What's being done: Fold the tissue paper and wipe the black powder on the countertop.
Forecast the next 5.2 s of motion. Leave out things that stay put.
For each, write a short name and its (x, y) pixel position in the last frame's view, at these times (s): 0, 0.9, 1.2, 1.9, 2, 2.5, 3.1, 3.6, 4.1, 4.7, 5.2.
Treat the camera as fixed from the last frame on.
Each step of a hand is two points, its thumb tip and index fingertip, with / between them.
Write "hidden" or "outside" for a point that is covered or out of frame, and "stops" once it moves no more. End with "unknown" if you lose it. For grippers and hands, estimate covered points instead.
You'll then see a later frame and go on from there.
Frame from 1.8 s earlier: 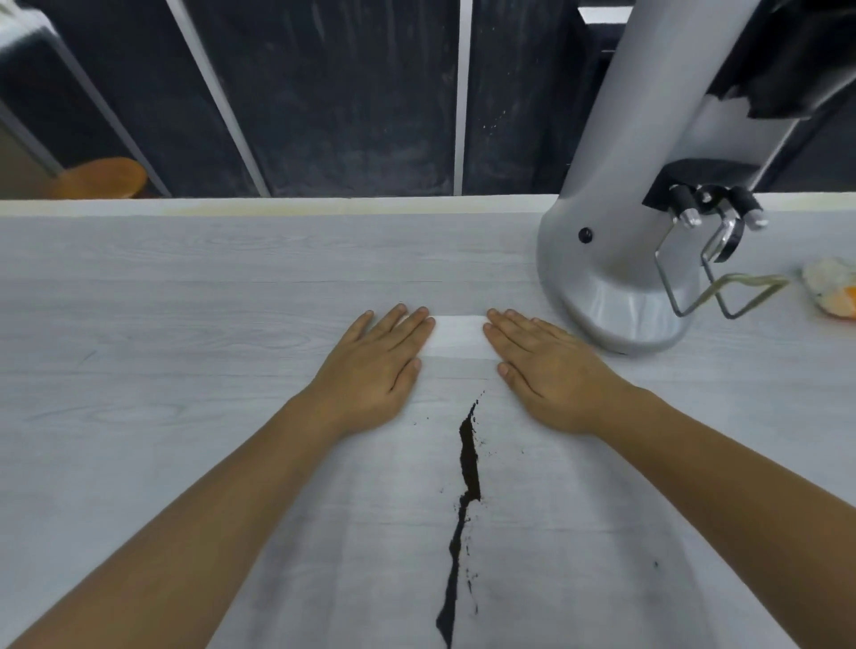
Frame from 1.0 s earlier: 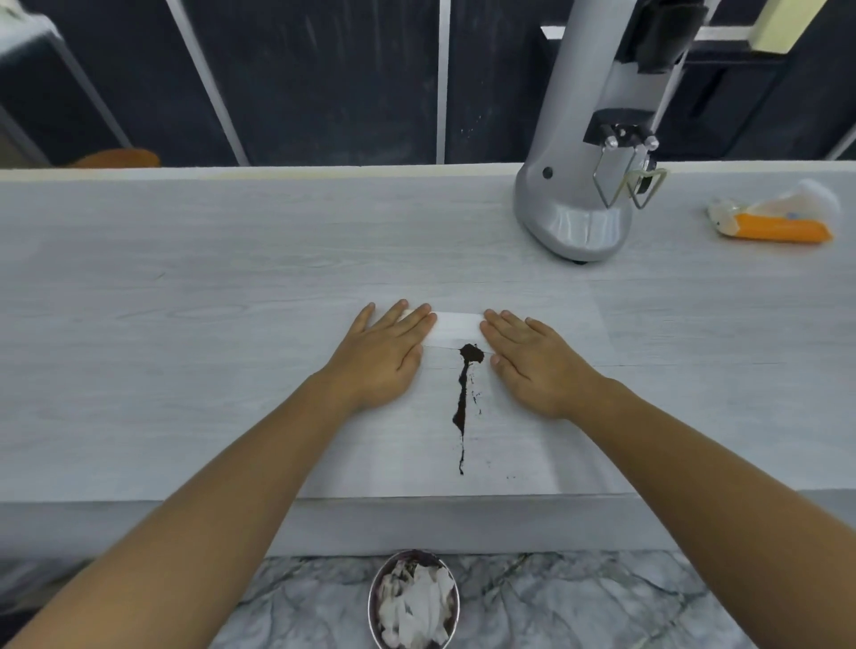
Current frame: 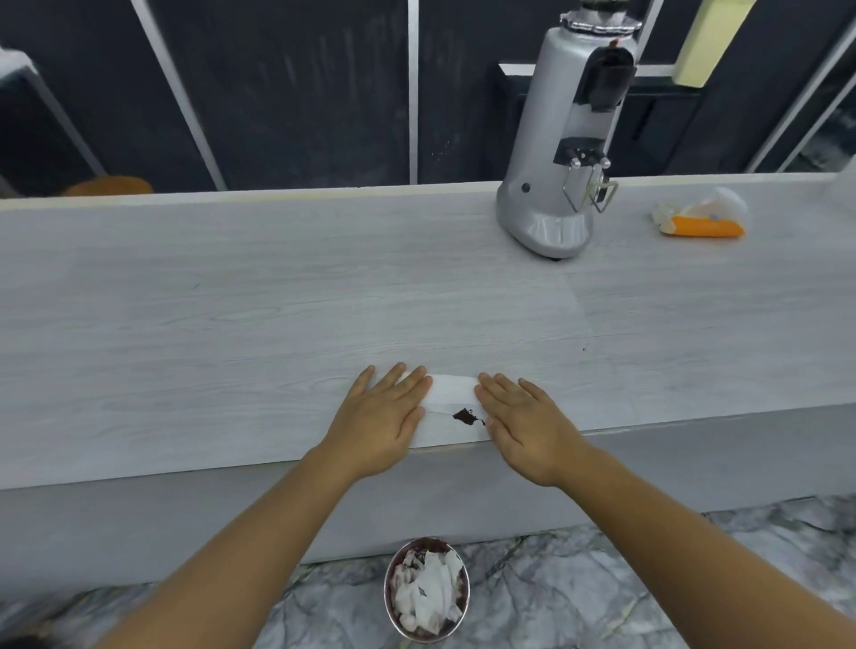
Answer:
folded white tissue paper: (452, 393) (571, 299) (610, 308) (602, 309) (595, 314) (514, 349) (445, 390) (455, 375) (470, 344) (457, 343) (456, 363)
left hand: (419, 406)/(428, 374) (536, 285)/(545, 279) (571, 305)/(584, 291) (560, 314)/(584, 306) (551, 317)/(578, 310) (460, 350)/(495, 344) (393, 414)/(425, 388) (413, 378)/(425, 369) (433, 349)/(441, 341) (424, 346)/(431, 340) (422, 386)/(429, 361)
right hand: (493, 415)/(478, 384) (622, 301)/(601, 292) (661, 324)/(641, 310) (637, 340)/(630, 324) (627, 347)/(624, 329) (537, 391)/(542, 366) (487, 426)/(476, 391) (504, 389)/(495, 389) (510, 340)/(496, 337) (493, 342)/(483, 338) (501, 382)/(488, 356)

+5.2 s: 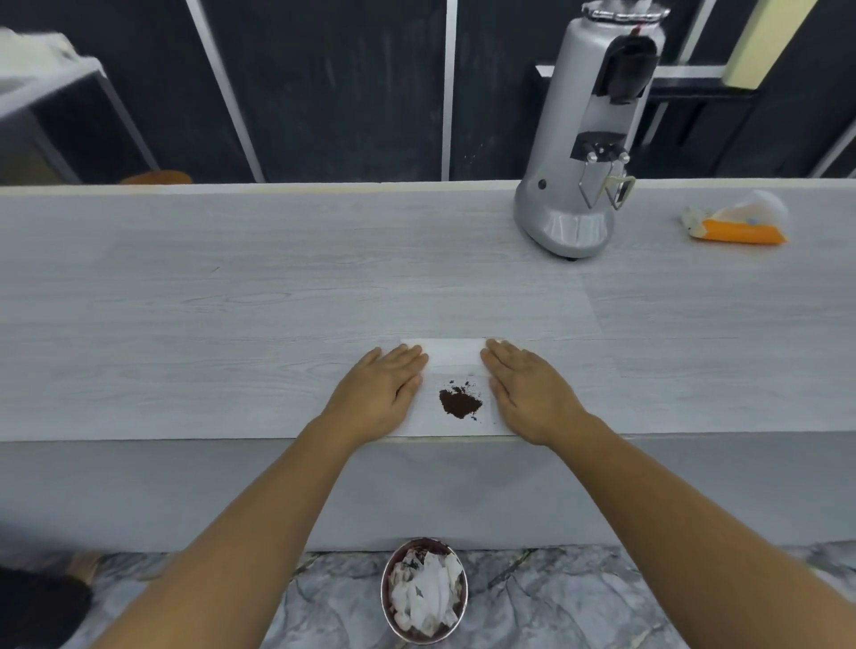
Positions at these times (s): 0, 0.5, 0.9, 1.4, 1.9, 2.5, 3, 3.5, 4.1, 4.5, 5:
folded white tissue paper: (452, 355) (438, 411) (424, 432) (424, 432) (467, 320) (475, 315) (470, 319) (449, 392) (419, 447) (534, 335) (580, 322)
black powder: (460, 403) (448, 432) (425, 530) hidden hidden hidden hidden hidden hidden hidden hidden
left hand: (415, 375)/(426, 352) (402, 439)/(407, 407) (383, 476)/(388, 438) (370, 435)/(379, 439) (417, 314)/(426, 315) (449, 312)/(454, 306) (439, 332)/(445, 314) (408, 409)/(421, 384) (360, 457)/(384, 447) (484, 347)/(506, 337) (532, 319)/(547, 305)
right hand: (495, 377)/(487, 351) (492, 458)/(479, 402) (495, 487)/(467, 430) (497, 443)/(472, 441) (512, 306)/(499, 302) (505, 315)/(500, 317) (506, 331)/(500, 314) (485, 432)/(490, 388) (488, 495)/(464, 447) (598, 377)/(574, 337) (625, 339)/(617, 318)

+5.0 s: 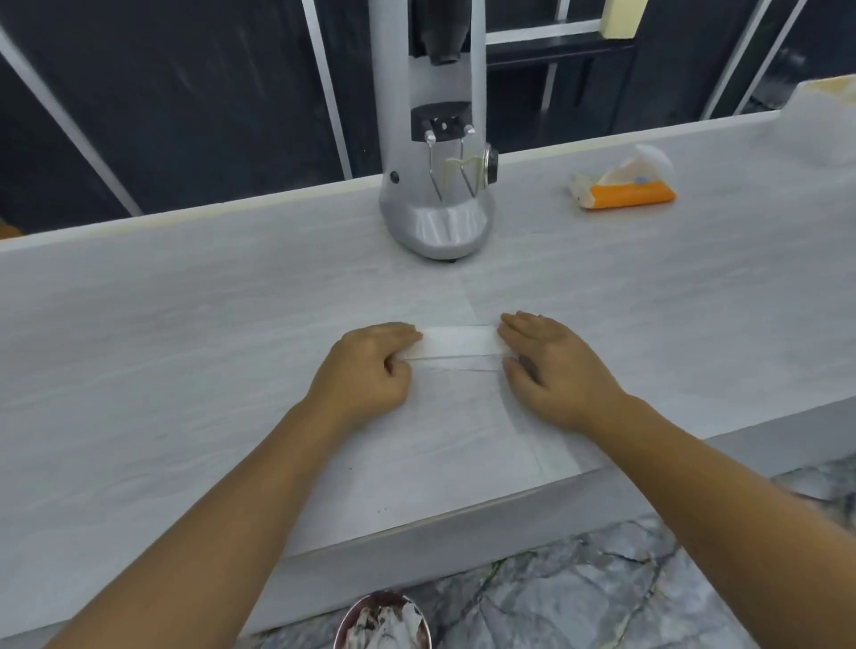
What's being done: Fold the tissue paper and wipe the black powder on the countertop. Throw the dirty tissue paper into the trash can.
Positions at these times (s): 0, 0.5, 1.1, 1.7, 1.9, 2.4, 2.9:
folded white tissue paper: (457, 345) (453, 343) (390, 428) (286, 535) (276, 563) outside outside
left hand: (395, 357)/(416, 331) (412, 345)/(425, 314) (339, 425)/(366, 385) (224, 548)/(259, 486) (214, 583)/(250, 523) outside outside
right hand: (512, 358)/(504, 329) (493, 346)/(487, 324) (432, 447)/(444, 413) (329, 556)/(346, 501) (319, 580)/(322, 531) outside outside/(412, 646)

